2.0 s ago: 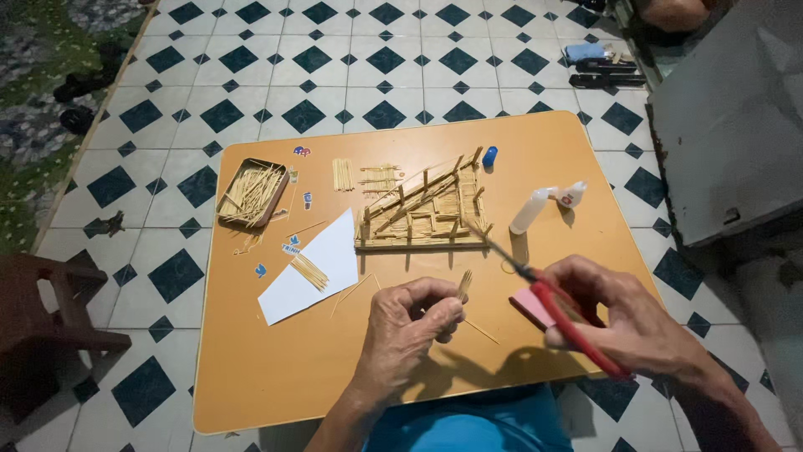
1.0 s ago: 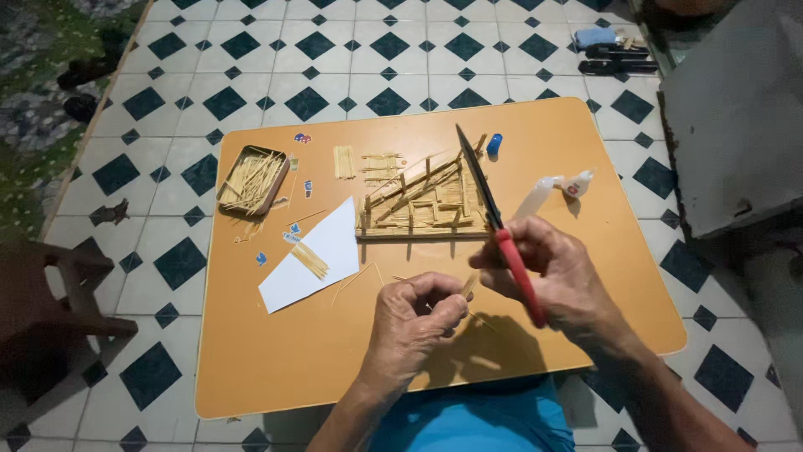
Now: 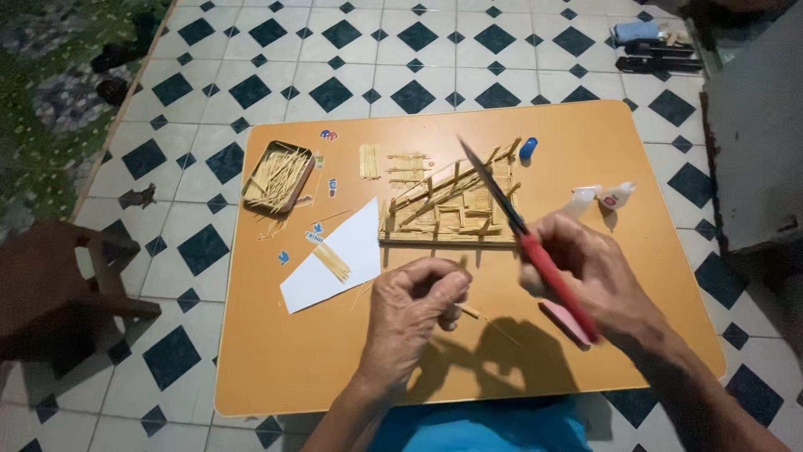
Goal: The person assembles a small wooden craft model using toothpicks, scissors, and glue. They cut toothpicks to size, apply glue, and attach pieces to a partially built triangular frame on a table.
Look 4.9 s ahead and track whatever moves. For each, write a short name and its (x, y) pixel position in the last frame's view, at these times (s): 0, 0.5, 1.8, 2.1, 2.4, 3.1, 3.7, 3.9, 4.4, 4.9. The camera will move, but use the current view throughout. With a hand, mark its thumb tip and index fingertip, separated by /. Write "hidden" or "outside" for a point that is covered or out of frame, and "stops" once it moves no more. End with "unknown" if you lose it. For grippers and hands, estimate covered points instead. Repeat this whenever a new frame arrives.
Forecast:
red-handled scissors: (527, 241) (546, 304) (551, 333) (575, 365) (593, 373) (586, 329) (553, 318) (548, 324) (564, 343) (533, 345)
small bundle of toothpicks: (463, 267) (472, 278) (491, 304) (516, 335) (535, 360) hidden hidden hidden (479, 317) (472, 326)
left hand: (467, 278)/(470, 284) (468, 283)/(477, 282) (484, 313)/(493, 304) (513, 344)/(522, 337) (533, 363)/(544, 362) (528, 319)/(530, 309) (494, 340)/(514, 324) (520, 357)/(512, 345) (477, 336)/(483, 315) (470, 343)/(481, 316)
right hand: (522, 273)/(526, 257) (543, 346)/(553, 321) (538, 357)/(553, 343) (560, 383)/(581, 379) (586, 390)/(601, 392) (520, 338)/(547, 317) (521, 349)/(521, 333) (519, 357)/(522, 350) (561, 374)/(553, 354) (527, 387)/(542, 357)

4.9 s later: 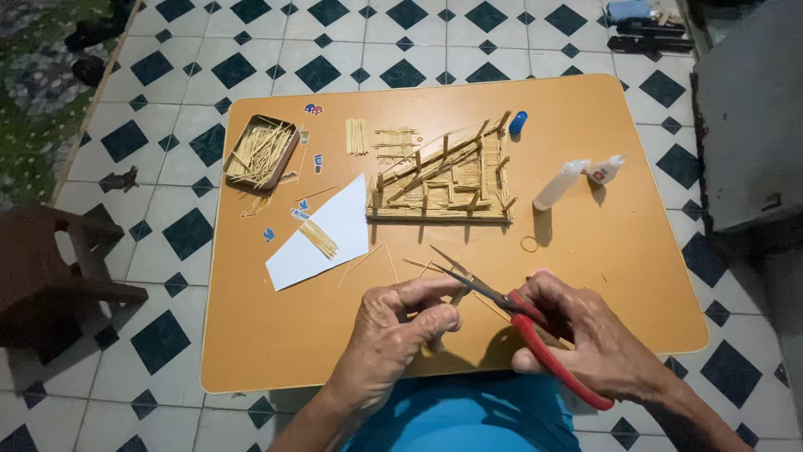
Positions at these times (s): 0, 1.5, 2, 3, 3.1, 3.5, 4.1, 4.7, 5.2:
red-handled scissors: (519, 311) (653, 280) (642, 274) stops
small bundle of toothpicks: (459, 295) (477, 307) (457, 307) (415, 306) (426, 300) (425, 263) (421, 245) (414, 228) (392, 230)
translucent glue bottle: (557, 186) (557, 186) (557, 186) (557, 186) (557, 186) (557, 186) (557, 186) (581, 188) (560, 187)
left hand: (457, 311)/(468, 286) (470, 323)/(478, 303) (469, 335)/(458, 304) (399, 311)/(403, 316) (407, 307)/(411, 313) (409, 277)/(413, 279) (413, 262)/(414, 262) (406, 252)/(408, 250) (389, 253)/(389, 252)
right hand: (513, 356)/(529, 327) (638, 293)/(668, 291) (549, 302)/(536, 287) (429, 293)/(440, 296) (438, 291)/(446, 293) (597, 206)/(604, 201) (543, 200)/(566, 182) (566, 201)/(581, 189) (547, 202)/(566, 186)

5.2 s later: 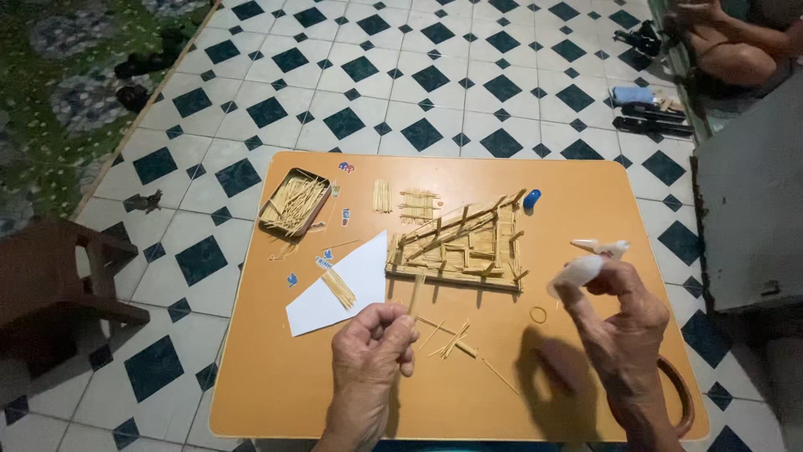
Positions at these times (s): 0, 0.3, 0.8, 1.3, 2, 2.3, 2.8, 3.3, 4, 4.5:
small bundle of toothpicks: (415, 296) (436, 302) (451, 318) (455, 312) (463, 318) (464, 318) (468, 330) (476, 320) (504, 338) (510, 346)
translucent glue bottle: (576, 274) (491, 324) (494, 346) (493, 345) (495, 344) (496, 344) (519, 337) (554, 329) (541, 330) (547, 335)
left hand: (411, 318)/(410, 316) (428, 323)/(429, 318) (443, 339)/(442, 339) (449, 338)/(447, 341) (458, 338)/(457, 340) (458, 337)/(457, 343) (462, 352)/(459, 356) (473, 344)/(468, 346) (498, 361)/(493, 361) (502, 370)/(498, 378)
right hand: (562, 285)/(581, 272) (495, 332)/(489, 295) (508, 342)/(492, 320) (507, 344)/(497, 324) (517, 331)/(505, 324) (519, 328)/(506, 324) (528, 335)/(516, 315) (538, 344)/(543, 316) (515, 339)/(531, 312) (513, 344)/(536, 320)

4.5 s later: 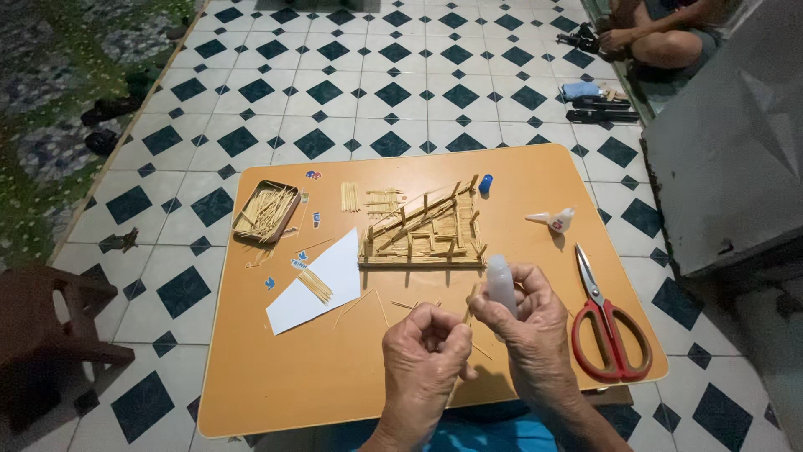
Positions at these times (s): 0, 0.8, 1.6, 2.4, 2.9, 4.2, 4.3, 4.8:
small bundle of toothpicks: (472, 305) (463, 306) (459, 315) (450, 294) (457, 294) (473, 305) stops
translucent glue bottle: (501, 288) (492, 289) (485, 307) (503, 305) (497, 301) (524, 304) (528, 306) (513, 308)
left hand: (468, 328)/(465, 335) (463, 331)/(456, 332) (458, 337)/(454, 343) (448, 316)/(445, 321) (453, 314)/(452, 317) (469, 320)/(466, 329) stops
right hand: (473, 301)/(492, 279) (466, 303)/(484, 284) (458, 322)/(476, 306) (503, 321)/(510, 288) (510, 309)/(501, 284) (526, 322)/(532, 283) (529, 323)/(536, 283) (526, 318)/(516, 295)

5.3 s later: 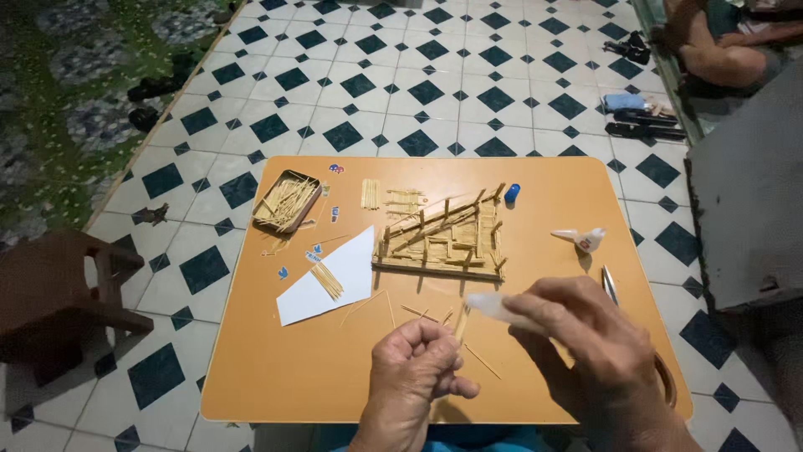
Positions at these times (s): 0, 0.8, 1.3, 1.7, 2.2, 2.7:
translucent glue bottle: (504, 310) (504, 347) (523, 346) (527, 345) (523, 336) (530, 325)
right hand: (519, 326)/(513, 299) (520, 360)/(510, 329) (523, 366)/(538, 322) (525, 359)/(532, 325) (529, 337)/(518, 331) (536, 327)/(527, 318)

